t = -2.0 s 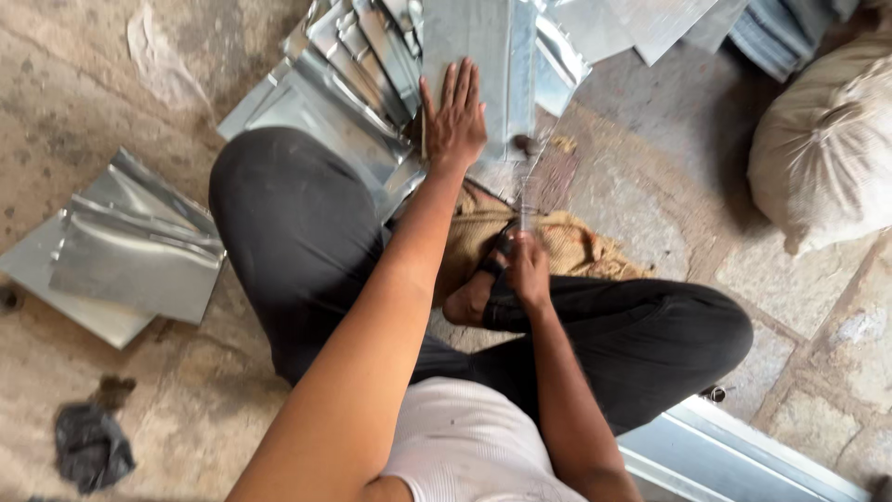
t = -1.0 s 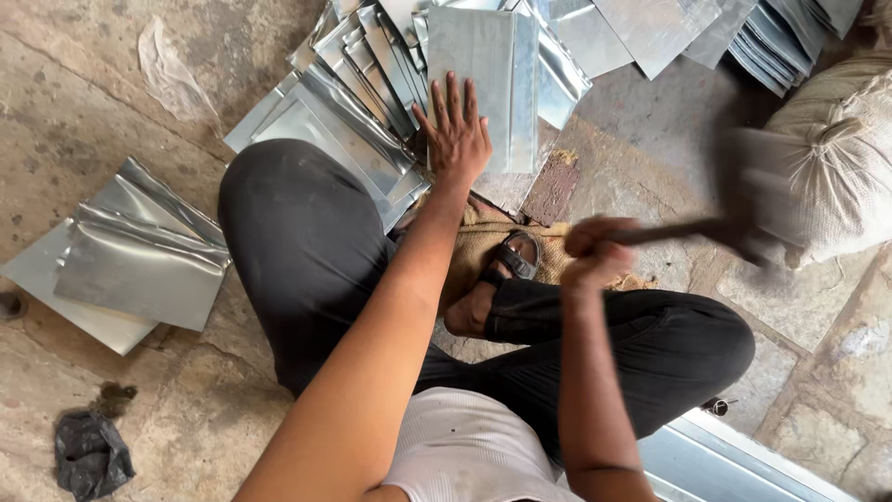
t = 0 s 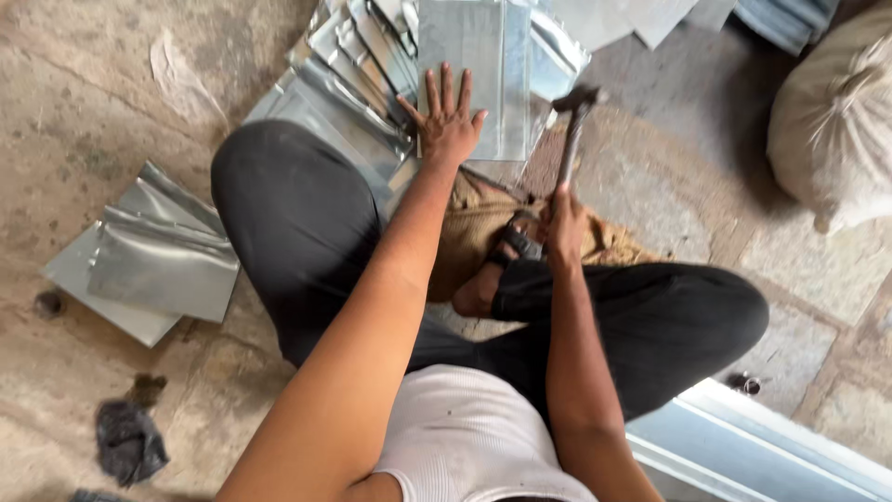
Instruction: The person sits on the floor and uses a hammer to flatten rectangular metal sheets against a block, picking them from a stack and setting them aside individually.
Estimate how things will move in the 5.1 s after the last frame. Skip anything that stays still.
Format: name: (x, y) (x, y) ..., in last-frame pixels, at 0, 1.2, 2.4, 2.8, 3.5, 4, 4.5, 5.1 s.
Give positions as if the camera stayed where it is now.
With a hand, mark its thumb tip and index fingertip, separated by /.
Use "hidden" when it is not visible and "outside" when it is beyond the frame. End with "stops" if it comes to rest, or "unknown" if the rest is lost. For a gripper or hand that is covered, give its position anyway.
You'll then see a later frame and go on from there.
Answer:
hammer: (571, 139) (630, 87) (609, 61) (539, 96) (594, 125) (535, 136) (567, 152) (574, 151)
metal sheet with black logo: (474, 79) (480, 158) (484, 155) (482, 155) (482, 153) (481, 143) (466, 131) (477, 74)
left hand: (483, 114)/(465, 75) (482, 113)/(473, 77) (483, 106)/(473, 68) (484, 102)/(473, 63) (484, 105)/(472, 67) (480, 93)/(467, 54) (439, 80)/(403, 49) (445, 49)/(432, 33)
right hand: (563, 190)/(550, 208) (601, 182)/(573, 206) (599, 148)/(576, 169) (559, 156)/(549, 179) (565, 184)/(553, 201) (545, 184)/(540, 203) (562, 193)/(546, 215) (568, 191)/(549, 209)

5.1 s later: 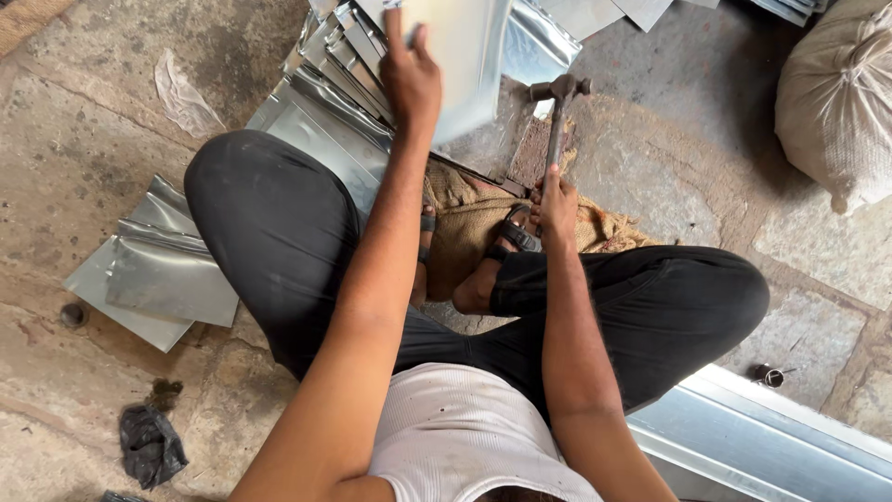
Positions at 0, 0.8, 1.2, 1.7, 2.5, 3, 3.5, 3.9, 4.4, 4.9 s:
hammer: (557, 128) (601, 136) (576, 118) (605, 84) (683, 123) (555, 111) (563, 128) (528, 157) (524, 159) (672, 114)
metal sheet with black logo: (453, 59) (466, 89) (464, 83) (469, 90) (454, 126) (459, 130) (454, 129) (455, 123) (452, 126) (461, 133)
left hand: (420, 37)/(407, 24) (413, 124)/(425, 121) (496, 91)/(473, 51) (498, 81)/(489, 46) (475, 115)/(464, 75) (474, 117)/(463, 78) (471, 116)/(461, 77) (469, 110)/(455, 72) (471, 104)/(458, 66) (481, 126)/(473, 86)
right hand: (554, 168)/(538, 188) (600, 170)/(564, 184) (562, 167)/(545, 180) (565, 158)/(554, 169) (606, 188)/(581, 184) (556, 179)/(545, 195) (562, 184)/(549, 203) (537, 202)/(530, 213) (530, 207)/(529, 227) (587, 158)/(564, 142)

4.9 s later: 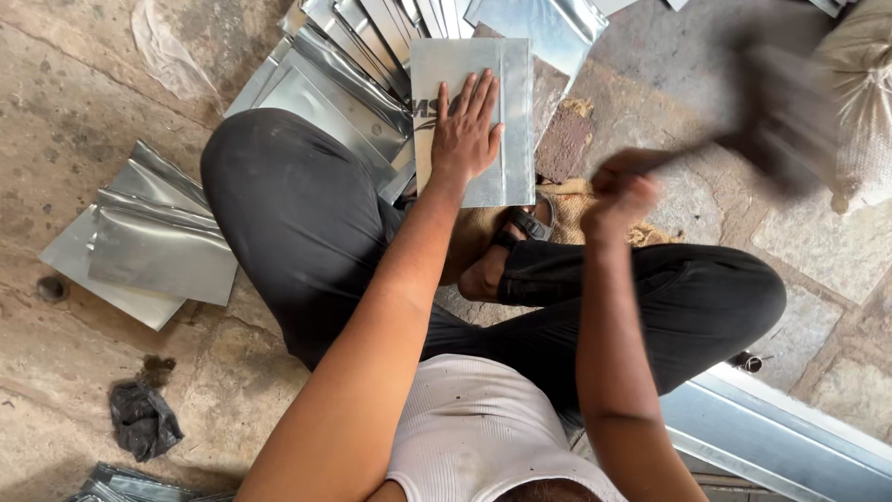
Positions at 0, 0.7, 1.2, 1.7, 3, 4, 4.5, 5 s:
hammer: (725, 137) (562, 128) (582, 136) (601, 136) (588, 111) (587, 109) (685, 51) (532, 94)
metal sheet with black logo: (472, 123) (451, 118) (435, 46) outside hidden hidden hidden hidden
creased metal sheet: (321, 112) (321, 112) (321, 112) (321, 112) outside (477, 72) (489, 71) (487, 56)
left hand: (500, 124)/(493, 79) (412, 73)/(395, 85) unknown
right hand: (626, 178)/(598, 156) (544, 184)/(548, 195) (558, 188)/(574, 192) (578, 197)/(584, 194) (559, 172)/(568, 169) (559, 156)/(558, 162) (603, 129)/(611, 136) (537, 147)/(526, 146)

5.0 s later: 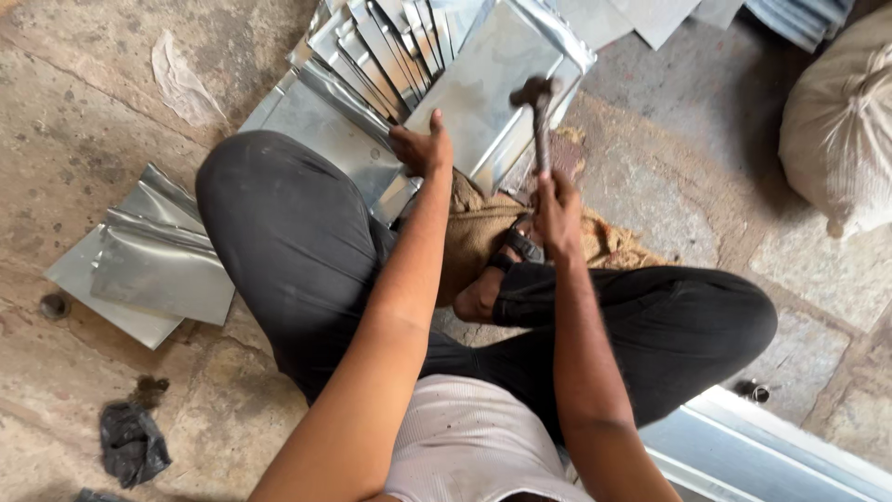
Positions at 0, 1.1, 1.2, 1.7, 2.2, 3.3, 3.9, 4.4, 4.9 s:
hammer: (539, 128) (522, 147) (521, 147) (721, 289) (720, 156) (530, 151) (528, 151) (584, 177) (815, 278)
creased metal sheet: (495, 91) (477, 56) (479, 63) (481, 62) (483, 64) (487, 77) stops
left hand: (438, 110)/(398, 130) (417, 68)/(396, 86) (417, 67)/(398, 85) (423, 60)/(404, 78) (422, 66)/(407, 85) (425, 72)/(410, 87) (419, 72)/(394, 79) (412, 84)/(398, 98) (418, 83)/(399, 96)
right hand: (544, 178)/(533, 177) (520, 190)/(513, 209) (519, 191)/(512, 210) (626, 268)/(605, 233) (609, 231)/(606, 215) (546, 217)/(534, 238) (532, 211)/(522, 233) (579, 208)/(559, 205) (775, 291)/(718, 224)

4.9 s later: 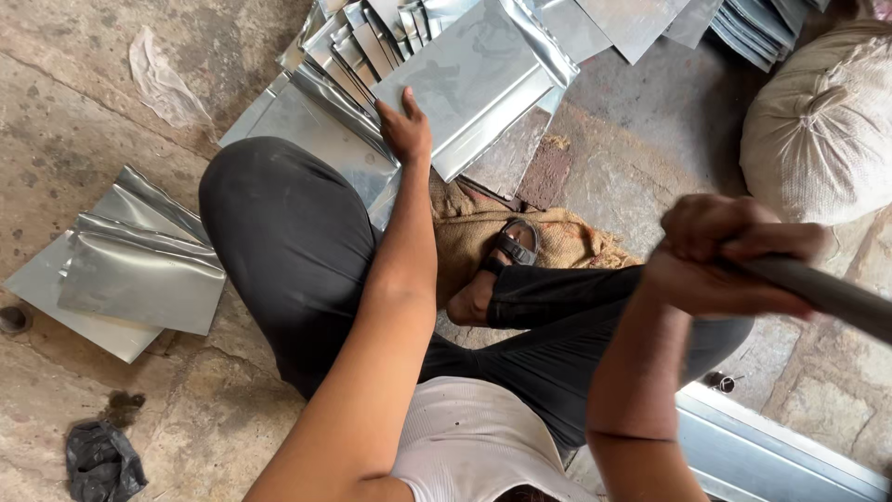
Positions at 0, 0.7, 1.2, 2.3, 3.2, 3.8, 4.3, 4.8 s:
hammer: (815, 286) (838, 259) (739, 206) (560, 139) (757, 159) (631, 109) (575, 136) (656, 169)
creased metal sheet: (474, 84) (473, 84) (470, 93) (463, 87) (455, 100) (454, 104) (453, 100) (459, 99)
left hand: (407, 88)/(386, 100) (403, 86)/(382, 97) (399, 88)/(377, 97) (394, 87)/(368, 88) (388, 94)/(361, 101) (391, 99)/(367, 106) (391, 87)/(366, 93) (412, 93)/(368, 103)
right hand: (780, 298)/(723, 236) (775, 251)/(724, 212) (690, 204)/(666, 195) (553, 192)/(540, 214) (730, 217)/(674, 219) (614, 180)/(588, 202) (576, 192)/(561, 217) (583, 194)/(563, 211)

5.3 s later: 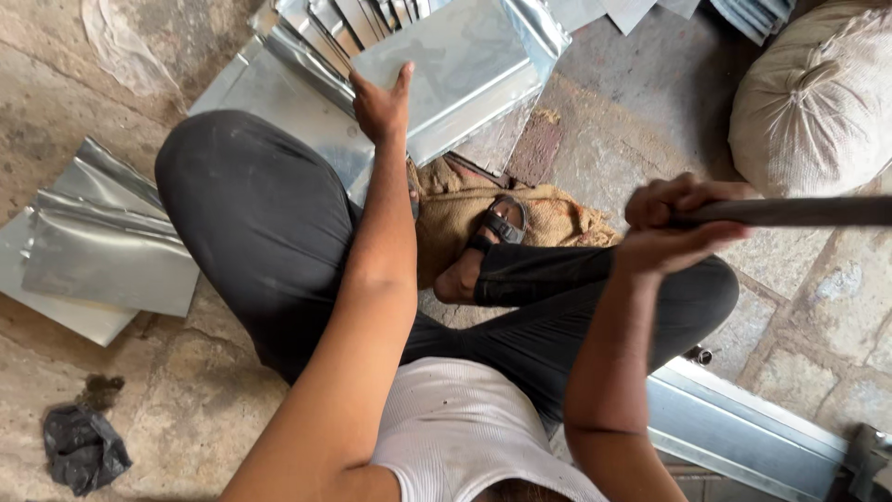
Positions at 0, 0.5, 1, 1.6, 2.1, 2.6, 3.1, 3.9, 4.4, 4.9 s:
hammer: (787, 212) (726, 93) (552, 130) (530, 131) (609, 140) (779, 246) (638, 114) (752, 203) (611, 116) (512, 145)
creased metal sheet: (453, 70) (457, 65) (462, 64) (458, 57) (468, 64) (469, 58) stops
left hand: (413, 61)/(355, 67) (410, 61)/(354, 71) (413, 58)/(364, 64) (412, 60)/(357, 66) (425, 59)/(381, 75) stops
right hand: (732, 238)/(684, 214) (661, 192)/(620, 193) (555, 189)/(541, 214) (535, 198)/(526, 220) (569, 208)/(551, 215) (723, 263)/(669, 243) (602, 206)/(578, 227) (667, 248)/(624, 237) (583, 213)/(564, 230) (524, 200)/(519, 218)

